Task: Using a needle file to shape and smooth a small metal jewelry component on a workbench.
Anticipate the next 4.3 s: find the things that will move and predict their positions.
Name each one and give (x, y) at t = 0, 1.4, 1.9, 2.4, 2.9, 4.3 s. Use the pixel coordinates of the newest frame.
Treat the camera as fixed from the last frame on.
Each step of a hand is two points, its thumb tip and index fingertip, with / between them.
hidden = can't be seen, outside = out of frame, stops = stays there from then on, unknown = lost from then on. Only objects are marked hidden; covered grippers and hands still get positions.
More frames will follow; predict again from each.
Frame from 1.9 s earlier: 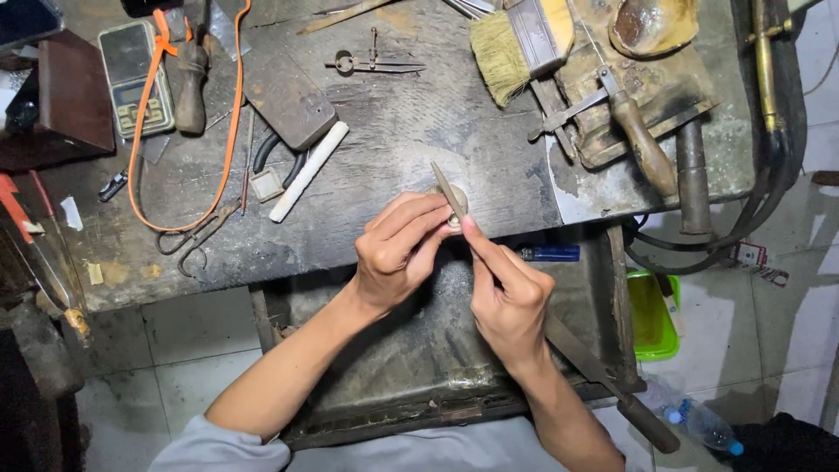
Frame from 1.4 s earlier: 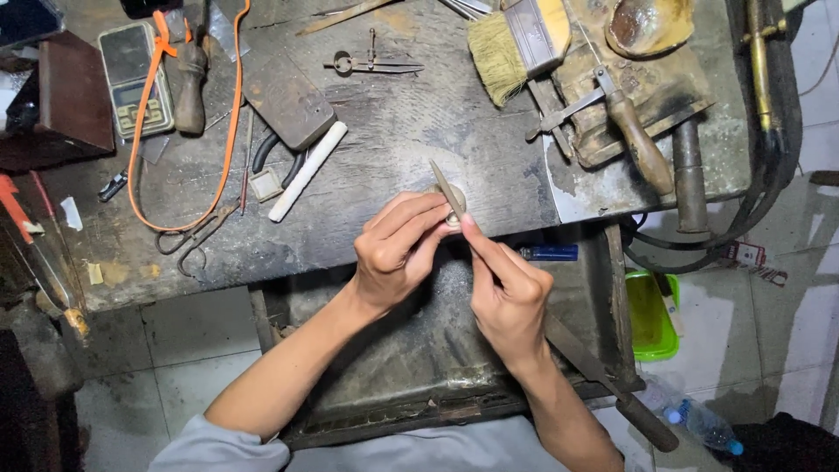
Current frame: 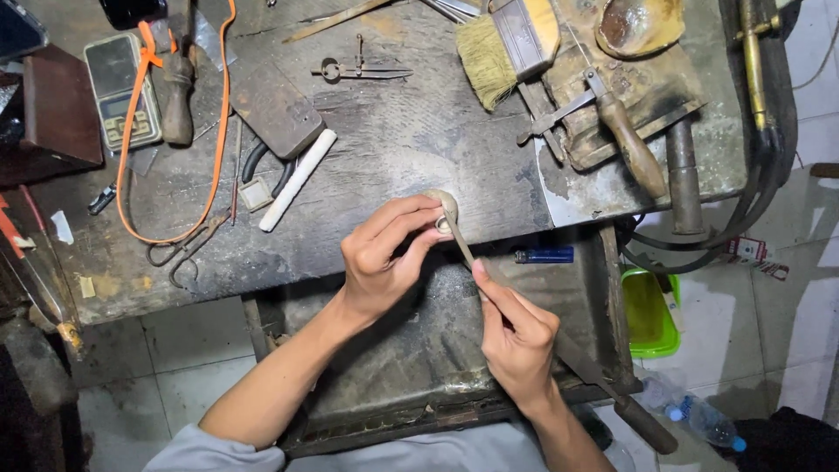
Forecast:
needle file with red handle: (463, 246) (450, 217) (452, 223) (451, 222) (449, 219) (458, 241)
right hand: (490, 293)/(479, 268) (474, 264)/(465, 234) (479, 268)/(458, 242) (475, 265)/(454, 241) (475, 263)/(453, 239) (486, 284)/(465, 262)

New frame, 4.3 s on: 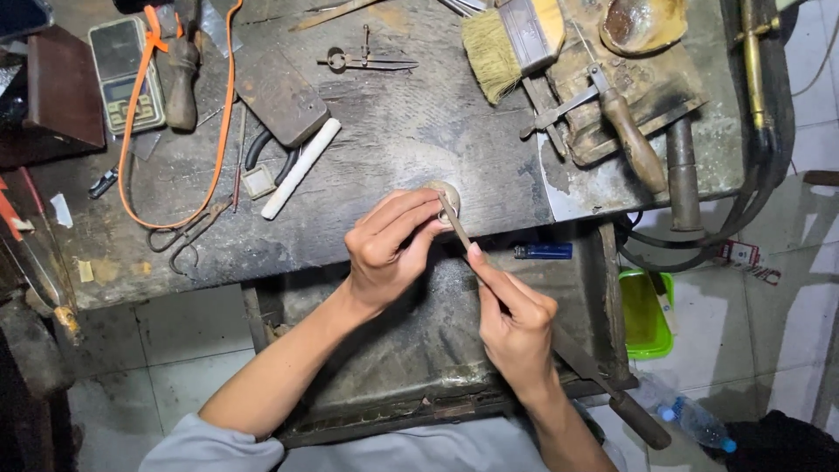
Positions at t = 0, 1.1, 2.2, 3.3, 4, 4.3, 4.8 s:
needle file with red handle: (460, 232) (460, 232) (458, 220) (448, 202) (460, 232) (447, 201) (444, 196)
right hand: (486, 276)/(466, 253) (487, 279)/(468, 254) (477, 258)/(468, 232) (474, 245)/(452, 222) (484, 273)/(465, 250) (476, 248)/(456, 226) (475, 240)/(453, 220)

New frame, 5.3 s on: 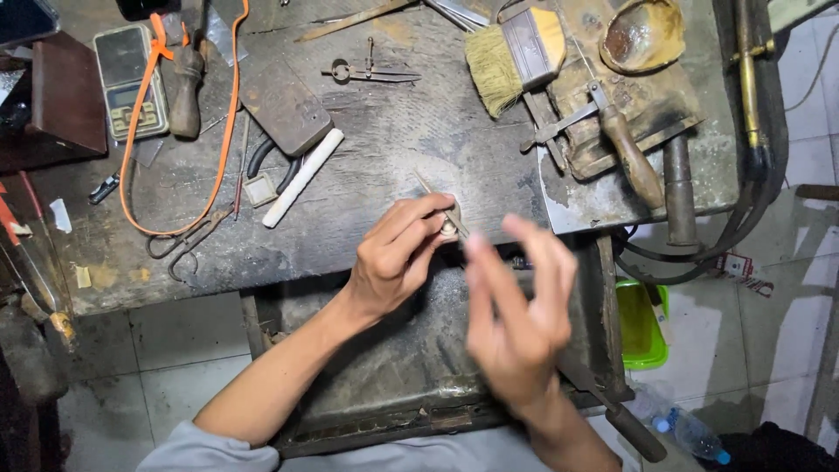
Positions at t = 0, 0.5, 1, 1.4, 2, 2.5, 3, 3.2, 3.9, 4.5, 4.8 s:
needle file with red handle: (446, 212) (466, 226) (464, 225) (466, 226) (461, 235) (449, 229) (450, 215) (459, 249) (452, 213) (452, 209) (462, 235)
right hand: (479, 261)/(469, 238) (483, 253)/(477, 227) (476, 246)/(475, 214) (480, 248)/(482, 213) (478, 275)/(474, 250) (469, 282)/(459, 257) (470, 272)/(458, 249) (476, 303)/(466, 276) (474, 272)/(460, 246) (475, 268)/(458, 242) (475, 286)/(471, 260)

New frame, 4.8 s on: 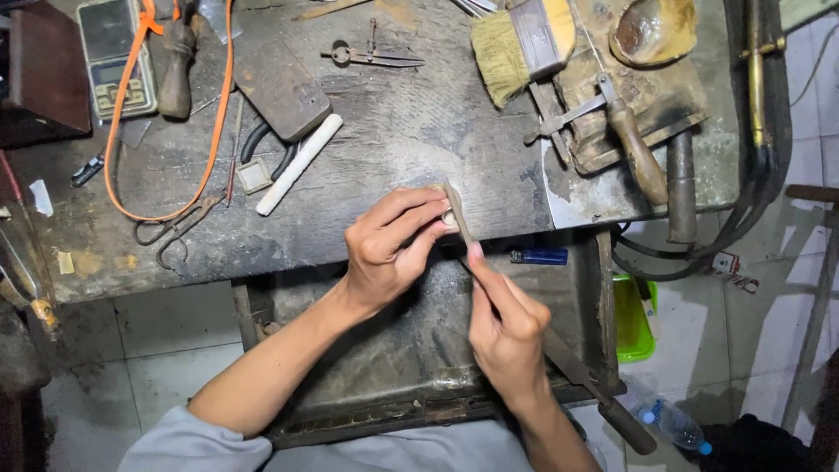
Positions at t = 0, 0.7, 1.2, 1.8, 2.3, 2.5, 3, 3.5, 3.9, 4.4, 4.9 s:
needle file with red handle: (463, 227) (457, 215) (459, 224) (464, 235) (463, 233) (453, 197) (471, 232) (463, 239) (459, 212) (451, 207) (448, 202)
right hand: (474, 278)/(472, 252) (472, 276)/(469, 245) (479, 276)/(461, 249) (483, 284)/(468, 260) (479, 287)/(471, 262) (473, 257)/(466, 228) (485, 283)/(483, 254) (487, 292)/(476, 267) (483, 265)/(467, 240) (480, 258)/(461, 236) (479, 251)/(456, 231)

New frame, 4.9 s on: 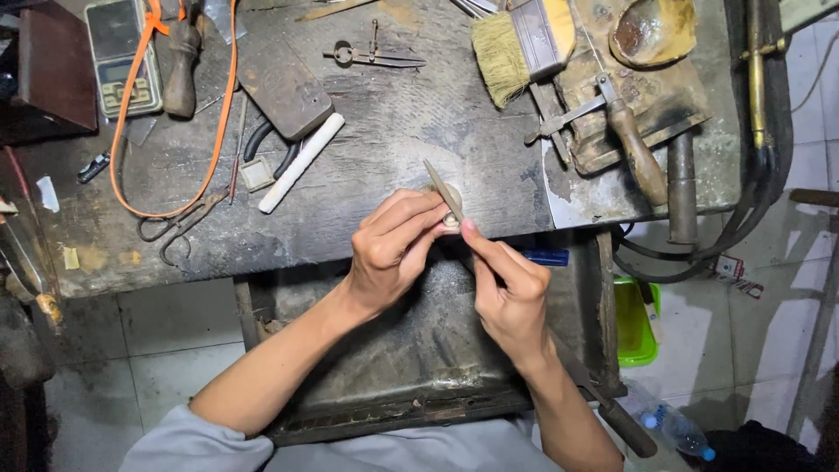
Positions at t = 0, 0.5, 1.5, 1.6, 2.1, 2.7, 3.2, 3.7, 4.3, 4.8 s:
needle file with red handle: (450, 201) (451, 197) (453, 204) (460, 225) (464, 231) (466, 234) (469, 232) (463, 220) (457, 205) (461, 210)
right hand: (480, 250)/(457, 229) (477, 247)/(456, 229) (479, 253)/(469, 226) (482, 271)/(474, 244) (481, 278)/(476, 250) (488, 282)/(479, 255) (491, 277)/(479, 254) (487, 265)/(469, 244) (479, 255)/(470, 228) (485, 261)/(474, 235)

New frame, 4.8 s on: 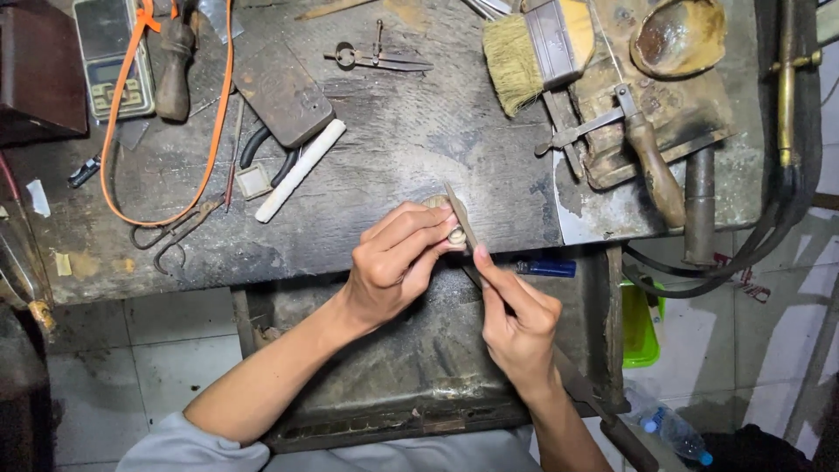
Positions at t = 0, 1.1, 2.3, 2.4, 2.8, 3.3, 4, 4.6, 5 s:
small silver ring: (456, 236) (455, 237) (458, 237) (456, 238) (458, 237) (457, 237) (457, 234) (466, 218) (468, 220)
needle file with red handle: (465, 224) (472, 248) (464, 223) (471, 247) (464, 224) (463, 226) (486, 229) (480, 255) (505, 249)
left hand: (454, 238)/(452, 228) (459, 238)/(456, 232) (453, 237)/(451, 230) (452, 237)/(450, 229) (459, 238)/(455, 232) (460, 237)/(454, 233) (458, 238)/(457, 221) (455, 223)/(483, 216) (465, 233)/(482, 217)
right hand: (489, 277)/(478, 252) (495, 294)/(480, 276) (487, 277)/(477, 251) (490, 296)/(483, 271) (487, 275)/(471, 257) (487, 276)/(470, 254) (504, 273)/(499, 243) (500, 297)/(499, 272) (525, 294)/(523, 271)

